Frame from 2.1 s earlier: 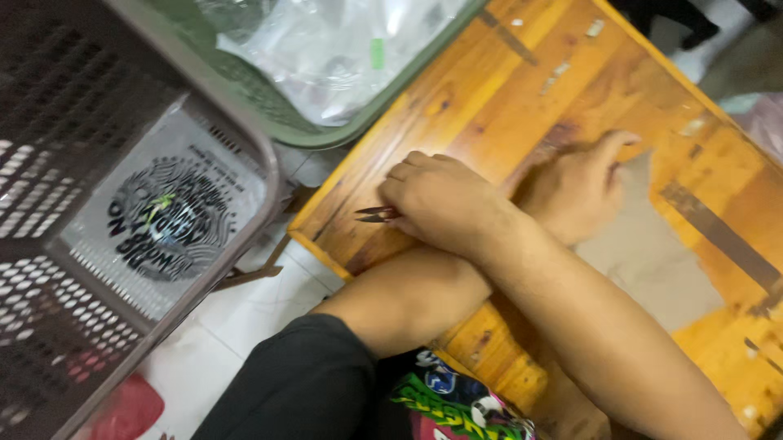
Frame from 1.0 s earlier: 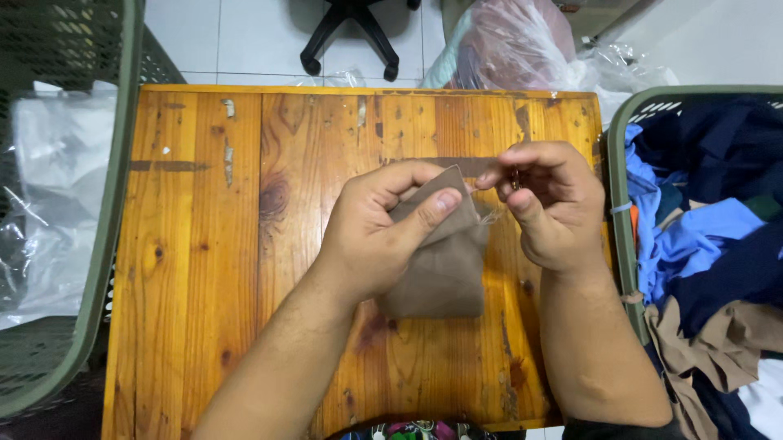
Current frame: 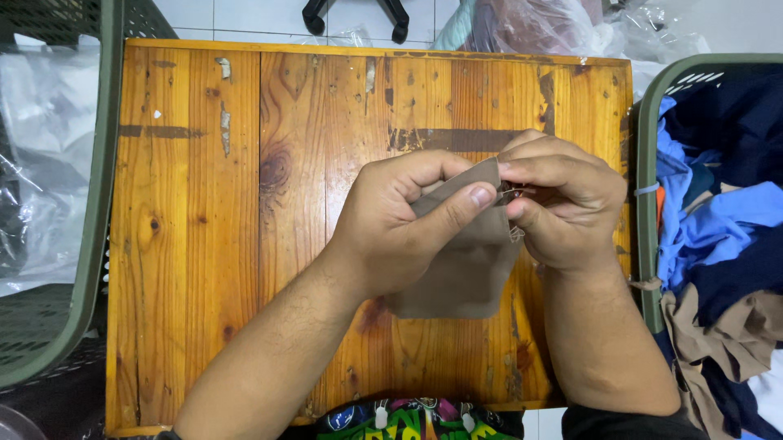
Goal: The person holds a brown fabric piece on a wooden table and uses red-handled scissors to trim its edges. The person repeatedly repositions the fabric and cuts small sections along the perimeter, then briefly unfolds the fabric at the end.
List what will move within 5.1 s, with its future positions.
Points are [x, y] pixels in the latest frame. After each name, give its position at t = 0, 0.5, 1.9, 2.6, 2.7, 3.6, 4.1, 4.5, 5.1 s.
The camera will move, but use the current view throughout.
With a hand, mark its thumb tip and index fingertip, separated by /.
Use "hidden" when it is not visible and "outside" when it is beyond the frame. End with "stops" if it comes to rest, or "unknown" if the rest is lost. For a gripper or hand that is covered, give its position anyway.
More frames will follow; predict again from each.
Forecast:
brown fabric piece: [462, 254] [463, 258] [438, 235] [450, 237] [449, 238] [450, 239] [451, 224] [454, 222] [453, 216]
red-handled scissors: [514, 191] [515, 195] [479, 162] [497, 170] [496, 170] [493, 170] [540, 160] [524, 167] [513, 160]
left hand: [485, 189]/[489, 198] [485, 193]/[484, 205] [400, 132]/[407, 107] [463, 167]/[457, 148] [463, 169]/[459, 146] [469, 172]/[463, 149] [462, 173]/[440, 120] [460, 174]/[451, 125] [446, 152]/[434, 140]
right hand: [509, 211]/[505, 174] [504, 211]/[501, 181] [475, 173]/[467, 159] [477, 173]/[472, 155] [478, 173]/[474, 154] [477, 169]/[476, 160] [488, 177]/[498, 117] [472, 172]/[473, 153] [531, 145]/[508, 115]

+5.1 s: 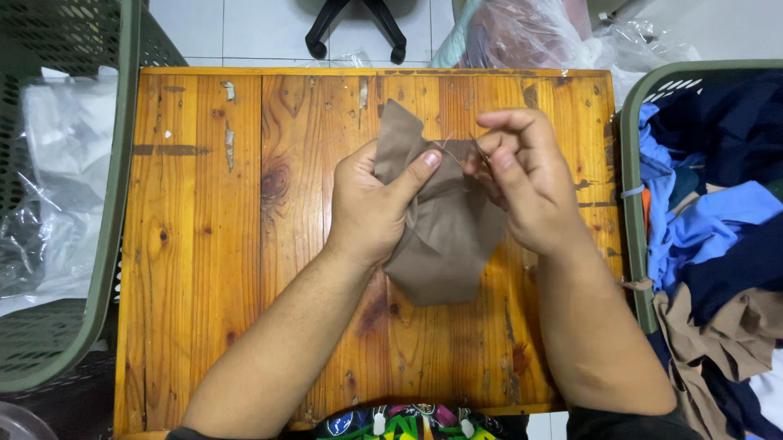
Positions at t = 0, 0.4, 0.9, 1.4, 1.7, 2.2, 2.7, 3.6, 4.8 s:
red-handled scissors: [489, 163] [489, 166] [483, 171] [480, 170] [478, 170] [484, 172] [486, 175] [483, 175] [531, 153]
left hand: [429, 158]/[419, 147] [444, 163]/[433, 152] [449, 167]/[440, 154] [445, 168]/[436, 155] [443, 168]/[435, 155] [441, 168]/[433, 157] [448, 169]/[440, 159] [449, 169]/[443, 155] [445, 192]/[413, 128]
right hand: [503, 148]/[484, 122] [471, 174]/[472, 155] [465, 174]/[466, 161] [460, 173]/[464, 162] [458, 173]/[462, 162] [460, 176]/[466, 160] [461, 177]/[465, 166] [462, 174]/[466, 165] [490, 146]/[482, 131]

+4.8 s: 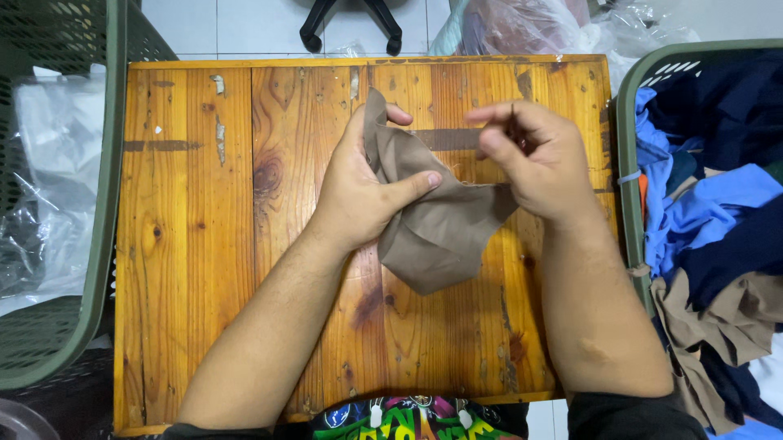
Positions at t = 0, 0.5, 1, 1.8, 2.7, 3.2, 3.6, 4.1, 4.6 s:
brown fabric piece: [437, 205] [426, 208] [426, 208] [424, 210] [421, 209] stops
red-handled scissors: [520, 138] [495, 184] [487, 173] [481, 176] [479, 175] [491, 174] [483, 171] stops
left hand: [434, 180]/[400, 115] [427, 178]/[398, 115] [435, 180]/[410, 127] [435, 182]/[411, 128] [438, 181]/[415, 134] [432, 170]/[406, 125] [432, 167]/[404, 121] [434, 171]/[406, 124] [433, 169]/[408, 125]
right hand: [479, 132]/[471, 118] [469, 201]/[463, 181] [465, 183]/[460, 166] [459, 186]/[455, 171] [455, 186]/[453, 171] [469, 185]/[469, 165] [461, 177]/[460, 158] [460, 180]/[456, 160] [455, 178]/[456, 167]

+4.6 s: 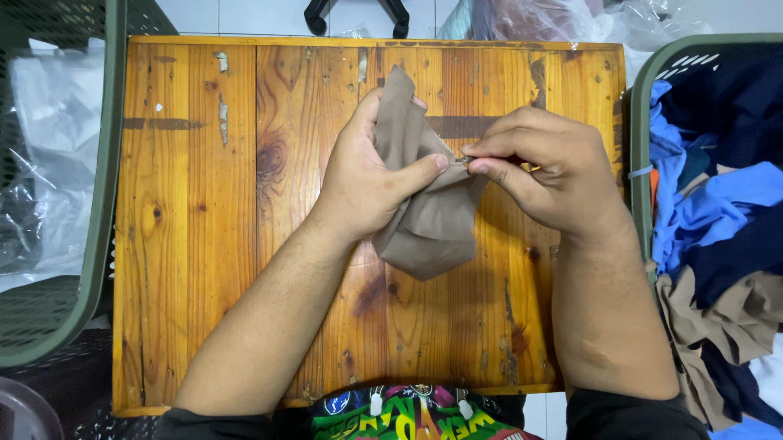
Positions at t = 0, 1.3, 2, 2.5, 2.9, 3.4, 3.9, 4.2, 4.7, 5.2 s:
brown fabric piece: [428, 193] [443, 189] [443, 204] [446, 204] [447, 204] [447, 204] [443, 201] [445, 203] [453, 197] [439, 204]
red-handled scissors: [495, 160] [540, 143] [504, 170] [505, 170] [501, 172] [500, 170] [540, 154] [540, 159] [527, 152] [527, 147]
left hand: [445, 155]/[421, 108] [452, 159]/[427, 104] [460, 184]/[450, 123] [459, 182]/[448, 122] [459, 183]/[448, 123] [460, 181]/[447, 125] [462, 174]/[435, 110] [471, 182]/[440, 137] [442, 152]/[441, 115] [464, 190]/[447, 115]
right hand: [468, 164]/[469, 153] [514, 151]/[504, 133] [479, 188]/[472, 163] [478, 185]/[472, 163] [475, 187]/[469, 165] [472, 184]/[471, 166] [481, 195]/[481, 153] [485, 169]/[484, 168] [470, 176]/[468, 159] [472, 161]/[469, 153]

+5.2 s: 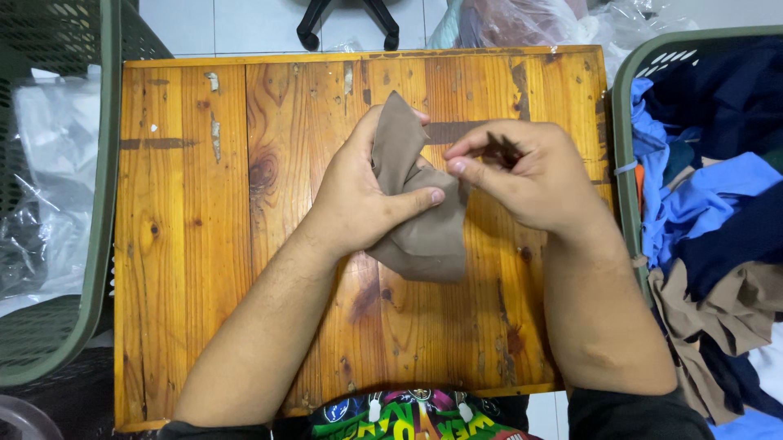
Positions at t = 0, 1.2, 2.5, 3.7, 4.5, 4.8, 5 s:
red-handled scissors: [504, 149] [478, 167] [471, 170] [471, 174] [476, 168] [475, 175] [471, 176]
left hand: [444, 193]/[424, 122] [440, 178]/[421, 126] [439, 179]/[426, 126] [442, 183]/[428, 129] stops
right hand: [452, 165]/[449, 158] [457, 177]/[450, 160] [448, 181]/[445, 166] [446, 183]/[444, 170] [454, 178]/[450, 163] [455, 186]/[448, 169] [449, 186]/[446, 172]

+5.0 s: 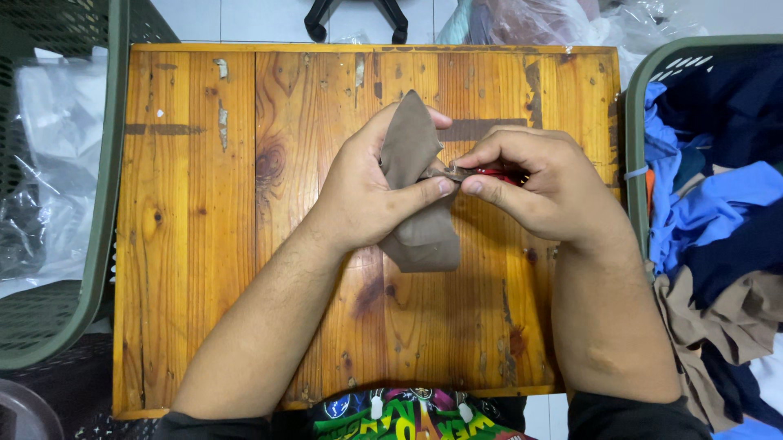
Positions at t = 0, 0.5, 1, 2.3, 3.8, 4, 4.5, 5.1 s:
brown fabric piece: [422, 204] [421, 206] [418, 207] [414, 203] [409, 205] [409, 205] [401, 204] [403, 193]
red-handled scissors: [486, 175] [482, 175] [481, 178] [522, 160] [485, 169] [486, 170] [510, 145] [488, 163]
left hand: [454, 183]/[444, 126] [455, 183]/[445, 127] [457, 186]/[444, 127] [451, 181]/[440, 126] [446, 178]/[458, 150] [445, 177]/[458, 149] [437, 190]/[451, 146] [421, 140]/[412, 103]
right hand: [463, 184]/[460, 169] [461, 185]/[458, 172] [462, 190]/[456, 173] [495, 167]/[489, 155] [458, 172]/[462, 169] [458, 171]/[463, 169] [459, 185]/[452, 136] [438, 177]/[440, 177]

